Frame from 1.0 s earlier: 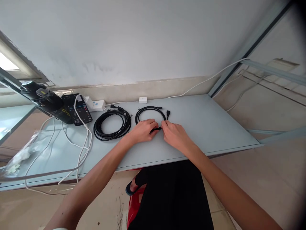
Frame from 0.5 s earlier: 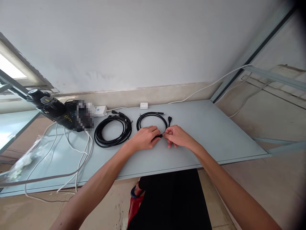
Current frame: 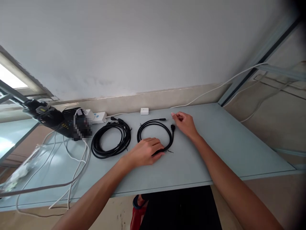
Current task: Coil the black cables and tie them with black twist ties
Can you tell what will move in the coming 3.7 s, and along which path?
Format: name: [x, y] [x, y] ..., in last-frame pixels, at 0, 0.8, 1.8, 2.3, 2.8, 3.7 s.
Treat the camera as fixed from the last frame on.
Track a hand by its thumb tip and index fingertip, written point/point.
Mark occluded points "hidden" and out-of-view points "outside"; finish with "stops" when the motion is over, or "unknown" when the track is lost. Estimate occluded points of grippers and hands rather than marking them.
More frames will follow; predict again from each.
coiled black cable: [155, 136] [161, 136] [165, 131] [144, 130] [108, 137] [134, 140]
bundle of coiled black cables: [111, 139] [111, 139] [111, 139] [111, 139] [109, 140] [134, 142]
black twist tie: [169, 151] [169, 151] [185, 140] [166, 143] [125, 149] [155, 144]
left hand: [163, 153]/[162, 151] [154, 135]/[155, 136] [152, 129]/[149, 123] [129, 120]/[128, 112] [96, 132]/[94, 128] [124, 132]/[121, 130]
right hand: [171, 113]/[176, 121] [168, 128]/[172, 122] [173, 116]/[175, 109] [150, 111]/[152, 109] [116, 125]/[119, 127] [143, 131]/[144, 127]

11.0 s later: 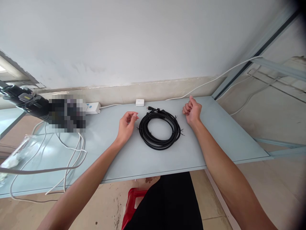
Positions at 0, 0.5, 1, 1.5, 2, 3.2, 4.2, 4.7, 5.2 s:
coiled black cable: [160, 129] [160, 129] [160, 129] [160, 129] [160, 129] [148, 127] [146, 123] [148, 113] [150, 113]
left hand: [136, 114]/[138, 115] [136, 114]/[137, 115] [136, 114]/[138, 115] [137, 114]/[138, 115] [139, 114]/[138, 116] [137, 118]/[137, 117] [132, 113]/[132, 109] [126, 108]/[135, 112] [136, 114]/[135, 109]
right hand: [190, 95]/[194, 107] [190, 95]/[194, 108] [190, 95]/[194, 108] [189, 95]/[194, 108] [182, 98]/[189, 110] [149, 113]/[154, 113] [148, 110]/[152, 117] [159, 97]/[157, 104] [160, 96]/[160, 102]

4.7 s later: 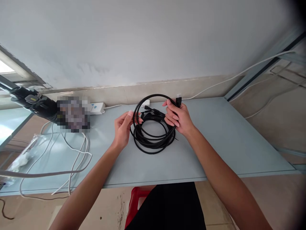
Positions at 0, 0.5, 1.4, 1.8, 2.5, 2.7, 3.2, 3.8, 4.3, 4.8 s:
coiled black cable: [154, 118] [156, 117] [153, 123] [150, 99] [132, 131] [129, 135] [207, 99] [248, 140] [170, 119] [154, 119]
bundle of coiled black cables: [153, 133] [153, 133] [153, 133] [153, 133] [153, 133] [153, 133] [153, 133] [153, 133] [148, 135] [140, 132]
black twist tie: hidden hidden hidden hidden [108, 113] [105, 121] [156, 122] [199, 120] [198, 119] [197, 118]
left hand: [131, 112]/[140, 116] [142, 118]/[140, 112] [125, 107]/[129, 114] [128, 109]/[132, 112] [109, 106]/[110, 115] [108, 108]/[109, 121] [155, 120]/[154, 120] [199, 116]/[198, 117] [164, 131]/[165, 127] [118, 114]/[118, 108]
right hand: [167, 100]/[165, 107] [168, 99]/[167, 105] [160, 104]/[160, 110] [187, 67]/[173, 85] [149, 107]/[143, 115] [148, 112]/[141, 122] [250, 77]/[237, 89] [305, 119]/[278, 131] [186, 96]/[181, 104] [163, 99]/[162, 105]

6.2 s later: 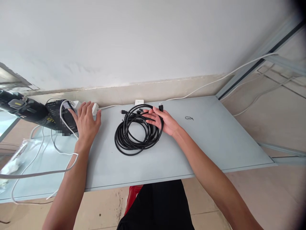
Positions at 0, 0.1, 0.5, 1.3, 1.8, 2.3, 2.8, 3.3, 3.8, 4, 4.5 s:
coiled black cable: [143, 126] [143, 126] [144, 127] [144, 126] [144, 126] [145, 125] [139, 117] [135, 115] [137, 117] stops
black twist tie: hidden hidden [160, 139] [160, 139] [160, 140] [156, 133] [153, 126] [143, 121] [143, 123] [146, 120] [144, 119]
left hand: [100, 111]/[96, 103] [101, 112]/[97, 104] [102, 115]/[97, 106] [110, 115]/[109, 110] [132, 124]/[131, 115] [156, 138]/[160, 138] [148, 126]/[148, 126] [140, 120]/[138, 120] stops
right hand: [153, 107]/[151, 113] [153, 107]/[151, 114] [152, 107]/[149, 114] [150, 107]/[149, 115] [151, 106]/[149, 114] [151, 106]/[151, 112] [152, 107]/[152, 107] [144, 121]/[146, 125] [145, 124]/[147, 123] [145, 122]/[147, 122] [147, 120]/[145, 121]

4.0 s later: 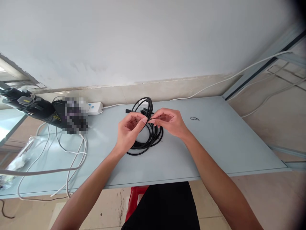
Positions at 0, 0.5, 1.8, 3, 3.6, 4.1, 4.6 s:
coiled black cable: [142, 116] [142, 116] [143, 116] [144, 117] [142, 117] [140, 117] [143, 128]
black twist tie: [152, 119] [149, 118] [152, 120] [151, 122] [150, 118] [153, 120] [196, 115]
left hand: [146, 119]/[144, 120] [145, 119]/[143, 119] [146, 119]/[145, 121] [147, 119]/[146, 120] [146, 118]/[144, 117] [144, 117]/[142, 112] [156, 141]/[156, 136]
right hand: [151, 121]/[153, 122] [152, 119]/[150, 120] [152, 122]/[153, 121] [150, 123]/[155, 123] [152, 121]/[153, 122] [157, 123]/[156, 124] [199, 116]/[197, 114]

